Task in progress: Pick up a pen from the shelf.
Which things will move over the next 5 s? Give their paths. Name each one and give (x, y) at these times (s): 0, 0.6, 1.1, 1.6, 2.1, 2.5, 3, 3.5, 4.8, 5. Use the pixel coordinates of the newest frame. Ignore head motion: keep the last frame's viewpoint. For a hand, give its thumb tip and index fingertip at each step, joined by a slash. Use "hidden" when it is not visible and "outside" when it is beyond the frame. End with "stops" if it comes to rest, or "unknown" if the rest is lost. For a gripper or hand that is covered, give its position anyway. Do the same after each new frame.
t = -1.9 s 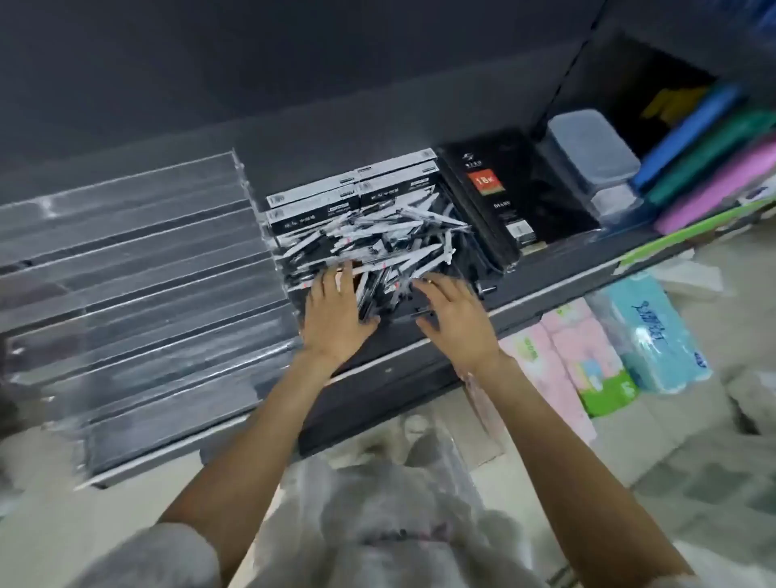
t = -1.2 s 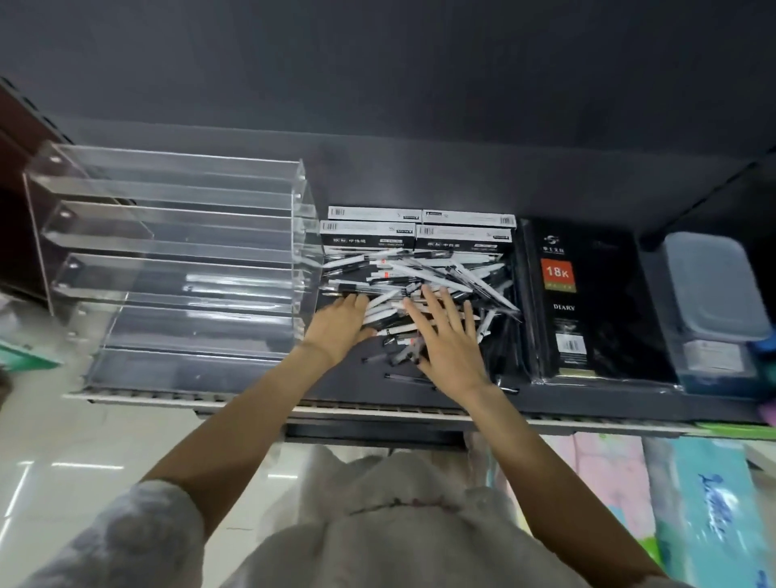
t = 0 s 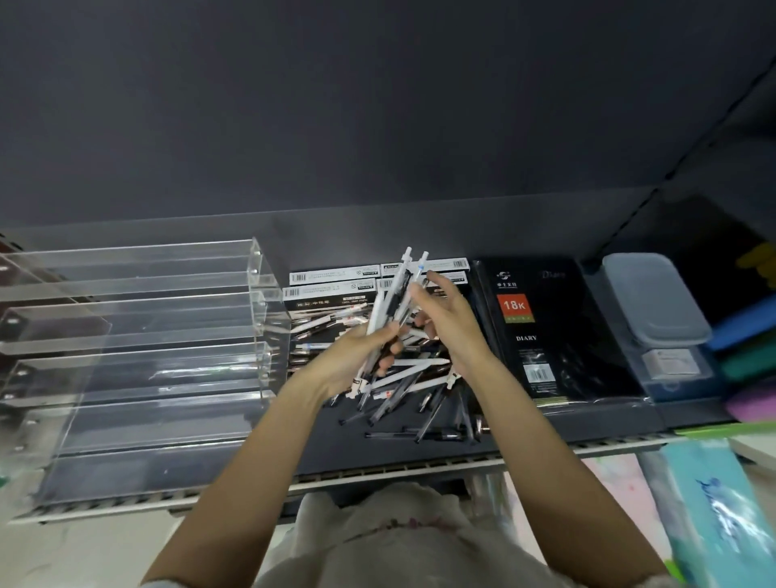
bunch of white and black pens: (388, 318) (396, 341) (398, 361) (360, 355) (382, 329) (369, 334) (383, 357) (358, 349) (149, 415) (41, 419)
clear pen with black cap: hidden hidden hidden hidden hidden hidden hidden (419, 272) (196, 383) (133, 292)
left hand: (401, 323)/(411, 335) (414, 355)/(429, 349) (415, 372)/(432, 366) (381, 342)/(394, 328) (379, 290)/(413, 298) (386, 312)/(394, 299) (409, 342)/(418, 333) (368, 311)/(371, 333) (164, 378)/(171, 368) (52, 380)/(53, 390)
right hand: (410, 285)/(418, 272) (403, 287)/(399, 290) (396, 305)/(389, 296) (465, 247)/(470, 242) (398, 320)/(400, 314) (381, 381)/(380, 356) (390, 296)/(387, 293) (431, 292)/(445, 291) (212, 388)/(221, 389) (164, 306)/(171, 305)

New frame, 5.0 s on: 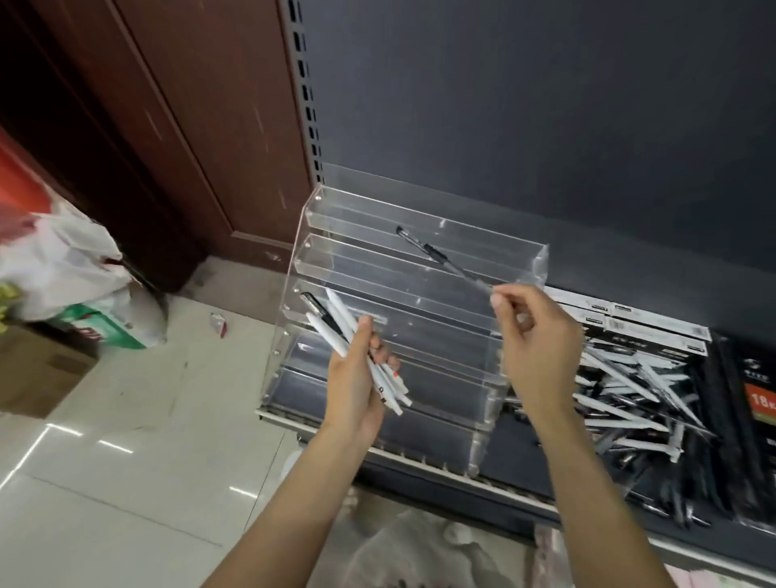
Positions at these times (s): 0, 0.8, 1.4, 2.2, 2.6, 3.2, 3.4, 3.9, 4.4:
bunch of white and black pens: (356, 349) (294, 294) (382, 287) (373, 292) (377, 289) (362, 292) (364, 290) (368, 277) (360, 273)
clear pen with black cap: (446, 262) (364, 236) stops
white pen: hidden hidden (433, 222) (473, 261) stops
white pen: hidden hidden hidden hidden (385, 274) (474, 258) (476, 259) (473, 246) (473, 246)
white pen: hidden hidden hidden hidden hidden hidden hidden (388, 279) (478, 232)
left hand: (368, 317)/(375, 328) (297, 262)/(304, 269) (380, 252)/(399, 237) (387, 268)/(391, 243) (386, 254)/(399, 230) (361, 260)/(377, 254) (364, 259)/(382, 249) (371, 243)/(384, 240) (372, 247)/(382, 230)
right hand: (497, 290)/(494, 290) (380, 231)/(371, 228) (461, 247)/(457, 242) (501, 246)/(492, 250) (409, 295)/(410, 284) (497, 257)/(494, 256) (506, 251)/(499, 254) (421, 303)/(419, 293) (514, 244)/(512, 237)

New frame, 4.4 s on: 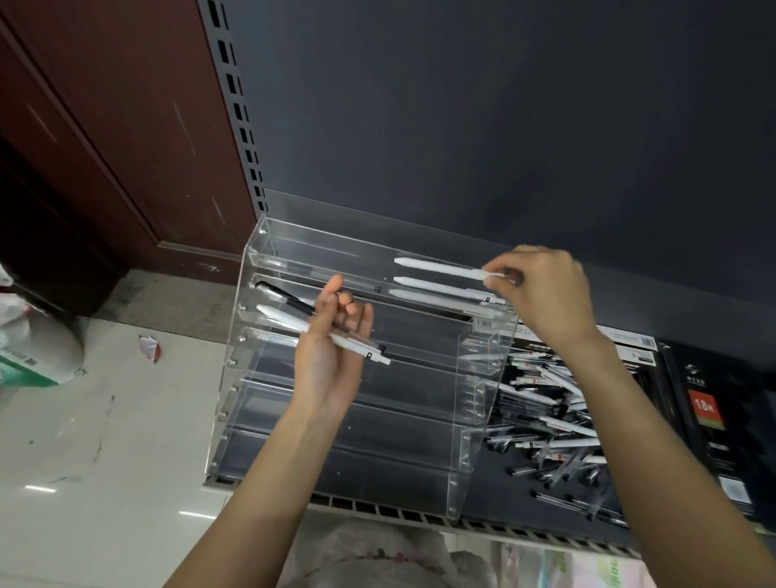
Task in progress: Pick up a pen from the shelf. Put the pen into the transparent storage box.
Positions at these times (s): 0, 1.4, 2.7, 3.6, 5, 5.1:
bunch of white and black pens: (321, 325) (356, 320) hidden hidden hidden hidden
white pen: (449, 269) (452, 287) hidden hidden hidden hidden
clear pen with black cap: (303, 307) (337, 310) (323, 306) (326, 262) stops
left hand: (333, 293)/(344, 273) (363, 279)/(368, 294) (316, 284)/(347, 268) (262, 261)/(253, 235) (361, 340)/(372, 327) (485, 408)/(491, 402)
right hand: (486, 279)/(484, 272) (428, 336)/(424, 334) (357, 338)/(357, 313) (358, 266)/(352, 261) (441, 335)/(435, 303) (525, 405)/(515, 376)

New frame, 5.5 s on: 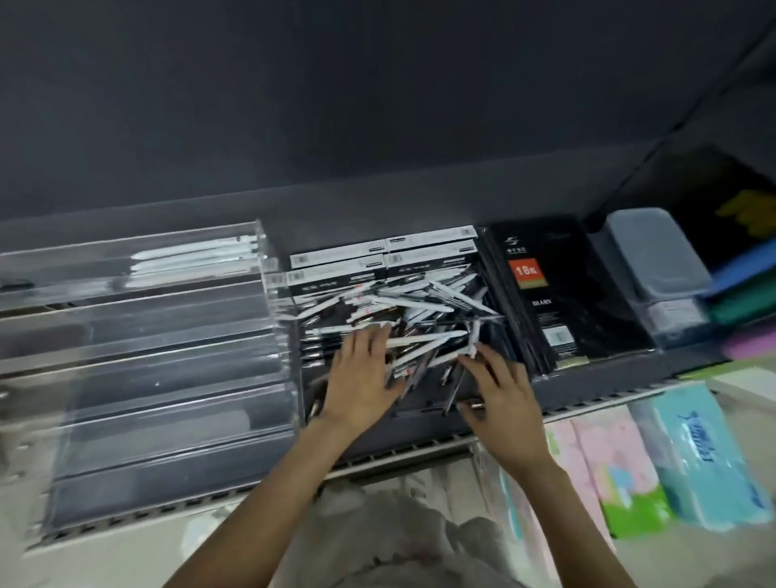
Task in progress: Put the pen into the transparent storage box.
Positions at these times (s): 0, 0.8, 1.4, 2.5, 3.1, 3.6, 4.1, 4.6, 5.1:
bunch of mostly black pens: hidden (358, 340) (365, 269) (353, 335) (366, 360) (371, 367) (346, 326) (361, 336) (165, 403)
left hand: (405, 371)/(387, 318) (365, 346)/(359, 325) (369, 251)/(384, 255) (350, 311)/(363, 294) (380, 340)/(396, 348) (378, 363)/(393, 348) (342, 319)/(348, 296) (381, 337)/(372, 337) (176, 383)/(197, 383)
right hand: (460, 410)/(462, 361) (426, 374)/(413, 327) (428, 322)/(428, 286) (456, 272)/(457, 278) (353, 322)/(347, 281) (376, 260)/(371, 250) (398, 338)/(398, 332) (403, 338)/(403, 336) (219, 385)/(220, 379)

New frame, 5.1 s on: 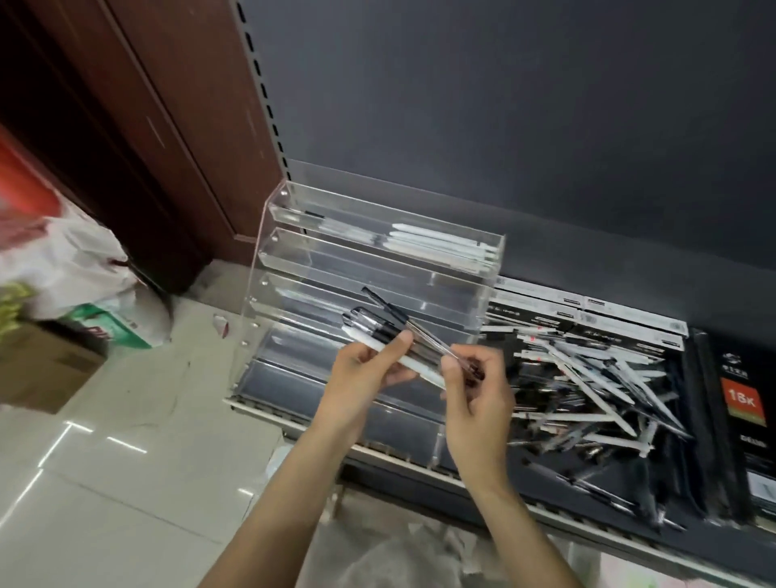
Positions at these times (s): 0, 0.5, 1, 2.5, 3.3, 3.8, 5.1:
bunch of mostly black pens: (398, 346) (243, 271) (252, 247) (263, 238) (275, 241) (281, 239) (445, 236)
clear pen with black cap: (415, 325) (342, 206) (327, 212) hidden hidden hidden hidden
left hand: (408, 334)/(419, 342) (239, 259)/(255, 262) (248, 236)/(260, 237) (265, 229)/(264, 224) (278, 226)/(278, 226) (282, 222)/(285, 226) (397, 234)/(405, 218)
right hand: (446, 354)/(451, 350) (378, 215)/(376, 212) (357, 212)/(355, 212) (378, 239)/(362, 231) (354, 206)/(354, 206) (312, 219)/(318, 215) (464, 239)/(469, 242)

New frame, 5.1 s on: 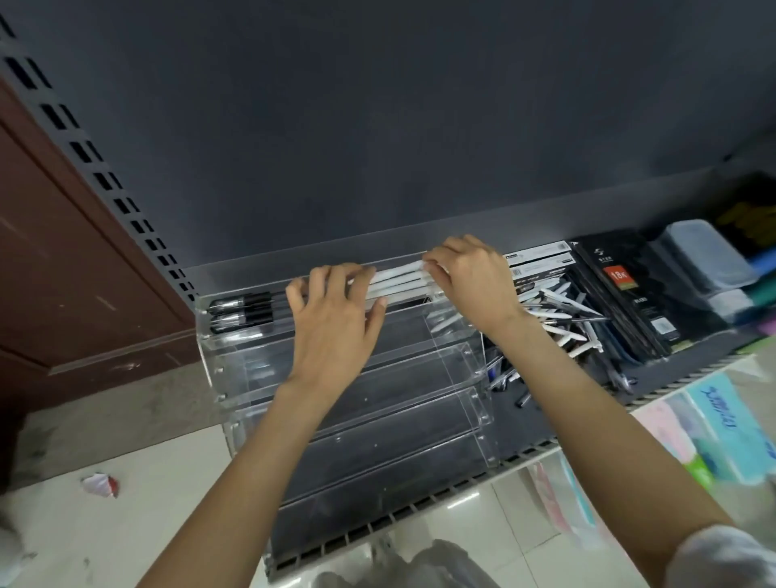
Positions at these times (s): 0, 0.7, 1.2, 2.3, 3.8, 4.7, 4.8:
bunch of white and black pens: hidden hidden hidden (516, 331) (617, 341) (621, 318) (638, 333)
clear pen with black cap: hidden hidden hidden hidden hidden (688, 275) (668, 296)
left hand: (379, 295)/(367, 272) (569, 381)/(559, 352) (555, 365)/(514, 328) (531, 341)/(508, 315) (625, 331)/(639, 333) (619, 306)/(632, 298) (622, 300)/(639, 297)
right hand: (429, 265)/(432, 264) (639, 413)/(624, 393) (619, 388)/(607, 352) (567, 369)/(553, 339) (613, 311)/(594, 293) (708, 302)/(731, 295) (690, 317)/(703, 315)

